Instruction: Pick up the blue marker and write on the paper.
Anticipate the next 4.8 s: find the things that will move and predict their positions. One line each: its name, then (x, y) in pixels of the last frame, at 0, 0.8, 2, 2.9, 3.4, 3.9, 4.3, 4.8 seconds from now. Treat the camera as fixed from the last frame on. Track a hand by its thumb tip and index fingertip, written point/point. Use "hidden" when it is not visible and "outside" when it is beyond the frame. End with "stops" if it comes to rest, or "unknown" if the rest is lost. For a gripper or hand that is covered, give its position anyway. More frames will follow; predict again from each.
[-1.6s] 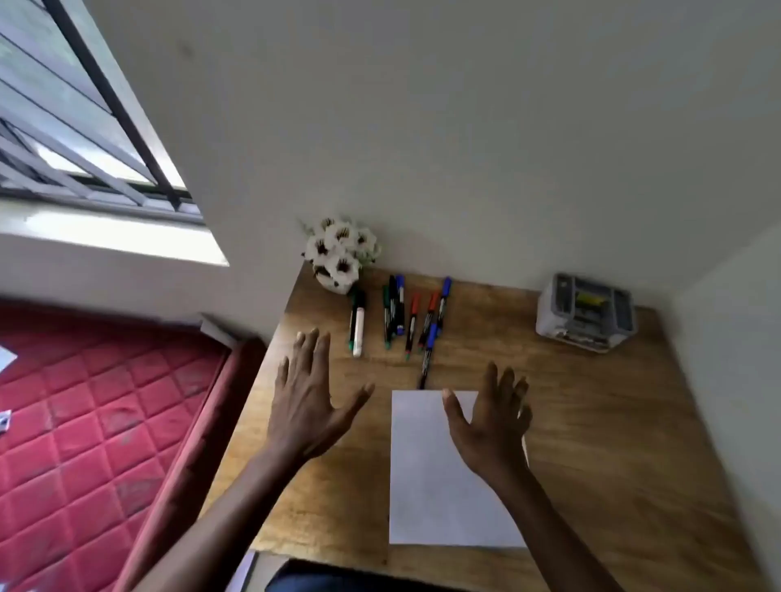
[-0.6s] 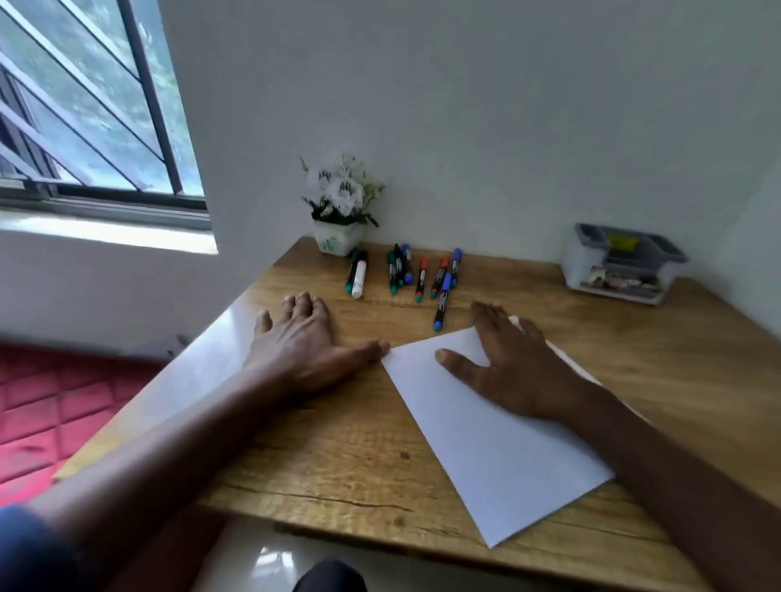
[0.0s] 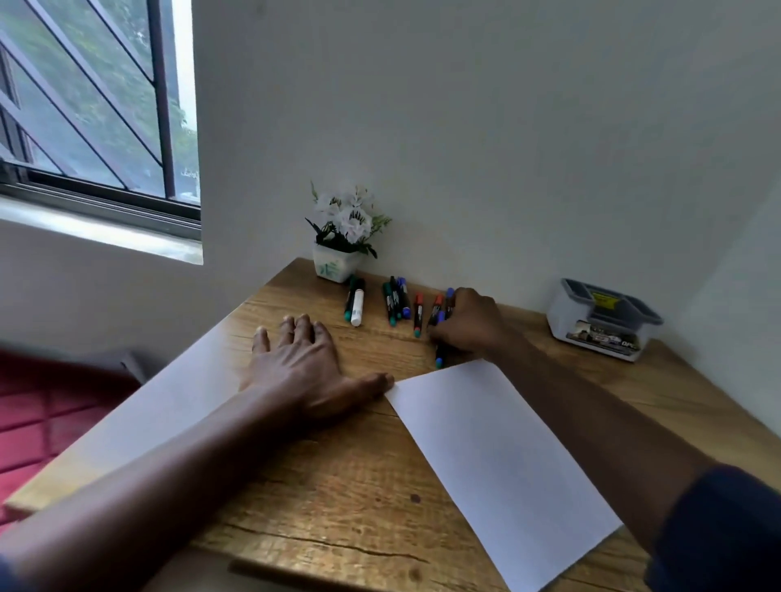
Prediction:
blue marker with black barrel: (441, 339) (420, 351) (430, 356) (451, 325) (483, 358) (460, 370) (451, 347) (450, 349)
white sheet of paper: (503, 458) (503, 458) (503, 458) (503, 458) (503, 458) (517, 436) (506, 416) (502, 416)
blue marker cap: (442, 317) (390, 341) (389, 326) (385, 337) stops
left hand: (390, 372)/(318, 313) (383, 349)/(391, 315) (385, 327)/(381, 317) (404, 372)/(355, 300) (404, 368)/(351, 301) stops
right hand: (427, 336)/(446, 315) (405, 356)/(397, 340) (407, 364)/(419, 328) (444, 326)/(426, 307) (454, 326)/(435, 354) (405, 384)/(404, 380) (403, 370)/(410, 379) (400, 370)/(408, 383)

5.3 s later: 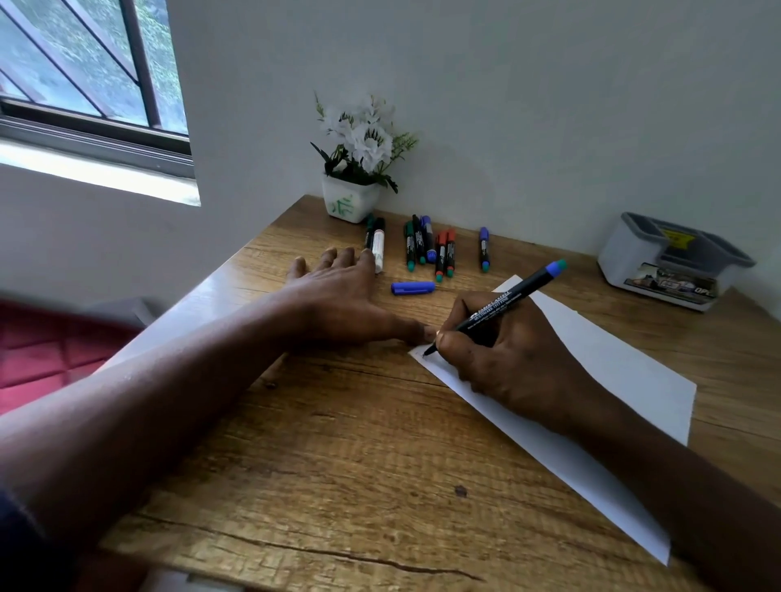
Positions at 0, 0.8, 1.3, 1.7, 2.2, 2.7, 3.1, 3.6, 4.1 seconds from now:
blue marker with black barrel: (497, 306) (508, 302) (513, 303) (508, 304) (512, 301) (514, 300) (545, 301) (562, 282) (557, 281)
blue marker cap: (412, 288) (412, 288) (412, 288) (412, 288) (412, 288) (412, 288) (412, 288) (410, 291) (437, 270)
left hand: (431, 327)/(371, 250) (430, 327)/(370, 250) (430, 328)/(371, 250) (431, 327)/(373, 250) (427, 329)/(371, 251) (428, 327)/(371, 248) (433, 317)/(378, 237) (423, 289)/(428, 275) (429, 272)/(449, 259)
right hand: (430, 330)/(443, 345) (444, 327)/(449, 338) (448, 327)/(452, 337) (449, 327)/(452, 336) (449, 325)/(456, 336) (452, 322)/(458, 332) (480, 300)/(468, 304) (522, 264)/(489, 258) (529, 268)/(501, 266)

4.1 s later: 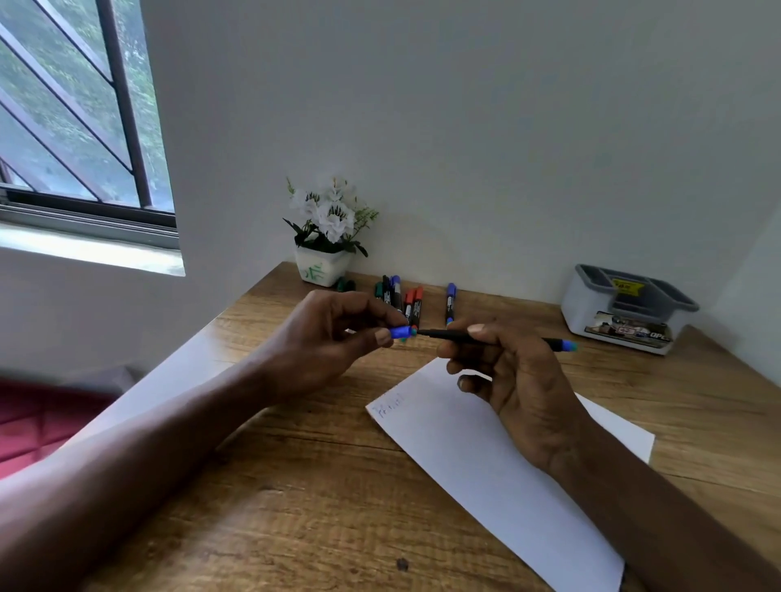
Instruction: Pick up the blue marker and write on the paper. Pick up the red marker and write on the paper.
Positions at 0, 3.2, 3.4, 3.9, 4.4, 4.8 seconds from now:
blue marker with black barrel: (500, 339) hidden (598, 261) stops
blue marker with black barrel: (450, 304) (450, 304) (450, 304) (448, 294) (448, 325) (433, 359)
blue marker cap: (395, 332) hidden (605, 248) stops
blue marker cap: (451, 289) (451, 289) (451, 289) (438, 278) (420, 310) (400, 349)
left hand: (384, 336)/(402, 323) (406, 377)/(384, 321) (404, 381)/(380, 318) (402, 380)/(379, 318) (406, 335)/(405, 274) (401, 354)/(412, 335)
right hand: (472, 329)/(445, 329) (523, 240)/(528, 257) (459, 274)/(468, 285) (438, 289)/(450, 289) (452, 339)/(432, 319) (419, 359)/(412, 359)

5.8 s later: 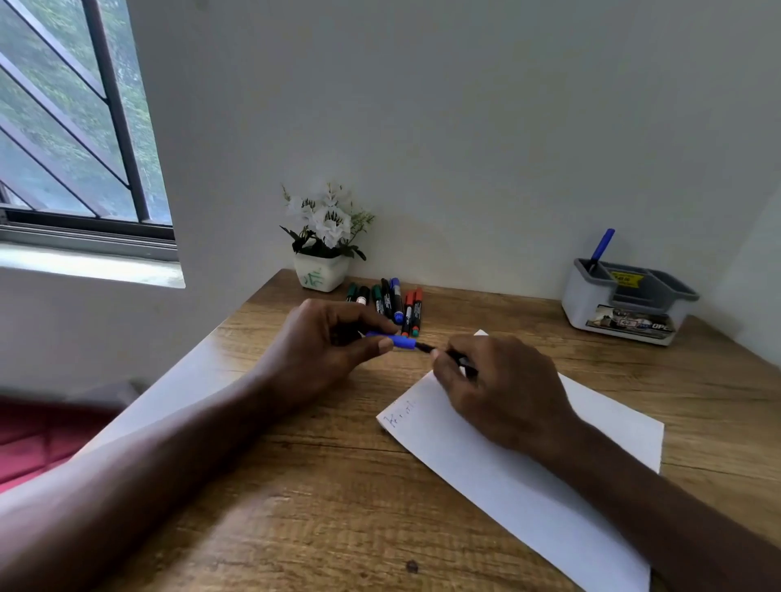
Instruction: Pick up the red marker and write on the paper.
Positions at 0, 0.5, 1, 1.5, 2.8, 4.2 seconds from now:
blue marker with black barrel: (461, 361) (476, 356) (462, 328) (453, 376) (448, 359) (456, 354)
blue marker cap: (393, 341) (389, 357) (377, 360) stops
left hand: (392, 343)/(398, 327) (393, 359)/(372, 316) (401, 379)/(336, 325) (395, 385)/(339, 329) stops
right hand: (431, 345)/(449, 372) (451, 347)/(431, 335) (420, 345)/(430, 369) (399, 402)/(394, 393) (396, 381)/(413, 394) (406, 372)/(421, 385)

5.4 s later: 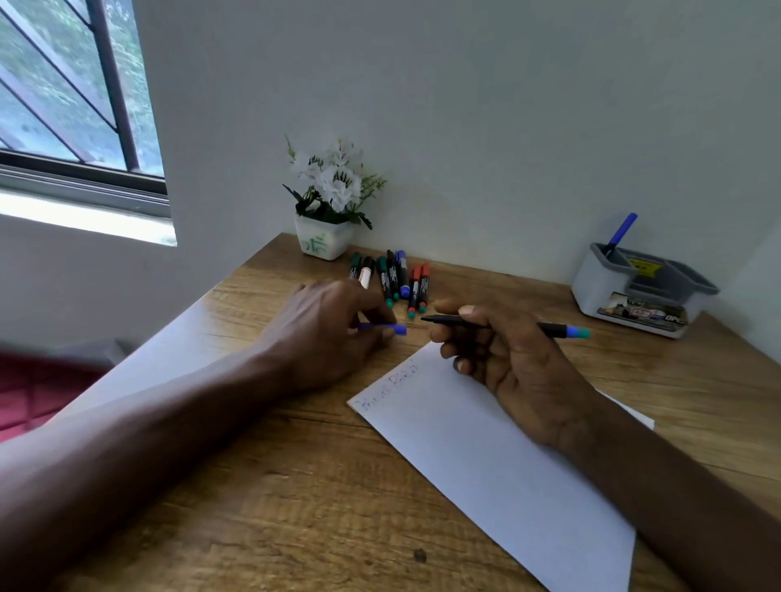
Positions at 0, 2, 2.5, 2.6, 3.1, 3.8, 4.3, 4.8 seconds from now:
blue marker with black barrel: (510, 326) (663, 220) (629, 248) (623, 246) (621, 240) stops
red marker with black barrel: (423, 288) (423, 288) (423, 288) (423, 288) (423, 288) (429, 265) (458, 331) (483, 336)
blue marker cap: (384, 328) hidden hidden hidden (633, 226) stops
red marker cap: (426, 271) (426, 271) (426, 271) (426, 271) (426, 271) (418, 241) (423, 317) (400, 299)
left hand: (396, 329)/(399, 319) (411, 364)/(412, 306) unknown
right hand: (462, 310)/(434, 308) (679, 242)/(679, 227) (669, 235)/(631, 233) (653, 242)/(626, 235) (480, 240)/(480, 245) (415, 255)/(431, 254) (435, 331)/(422, 322) (460, 320)/(440, 303)

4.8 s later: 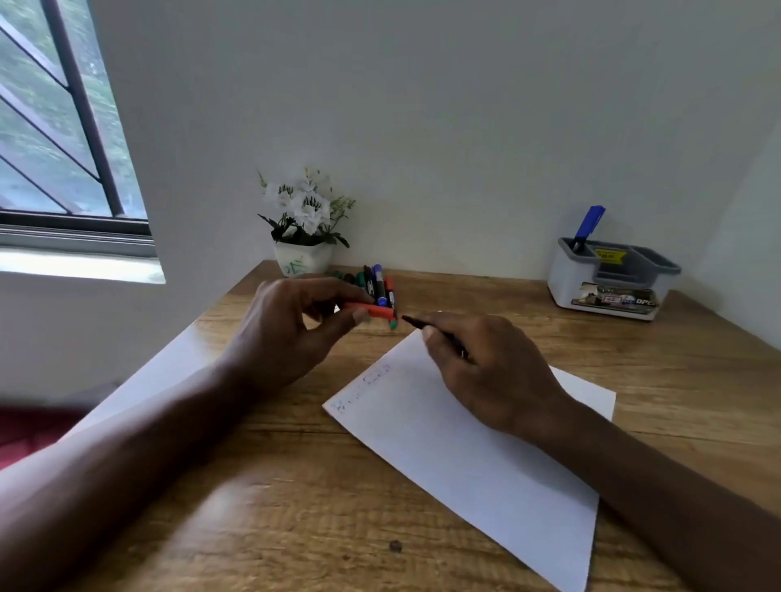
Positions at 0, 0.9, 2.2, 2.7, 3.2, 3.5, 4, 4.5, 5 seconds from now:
red marker with black barrel: (447, 336) (476, 329) (436, 327) (439, 326) (440, 326) (443, 325) (442, 325) (447, 319) (467, 316)
red marker cap: (371, 310) (359, 343) stops
left hand: (367, 310)/(373, 297) (380, 353)/(333, 290) (378, 355)/(336, 297) (378, 354)/(336, 298) (377, 355)/(335, 298) (377, 356)/(335, 298) (377, 356)/(335, 298) (378, 355)/(337, 300) (377, 341)/(349, 280)
right hand: (426, 324)/(409, 310) (405, 321)/(396, 347) (384, 360)/(398, 368) (388, 360)/(396, 365) (388, 360)/(398, 365) (393, 358)/(399, 363) (393, 355)/(400, 362) (399, 349)/(404, 358) (409, 327)/(407, 330)

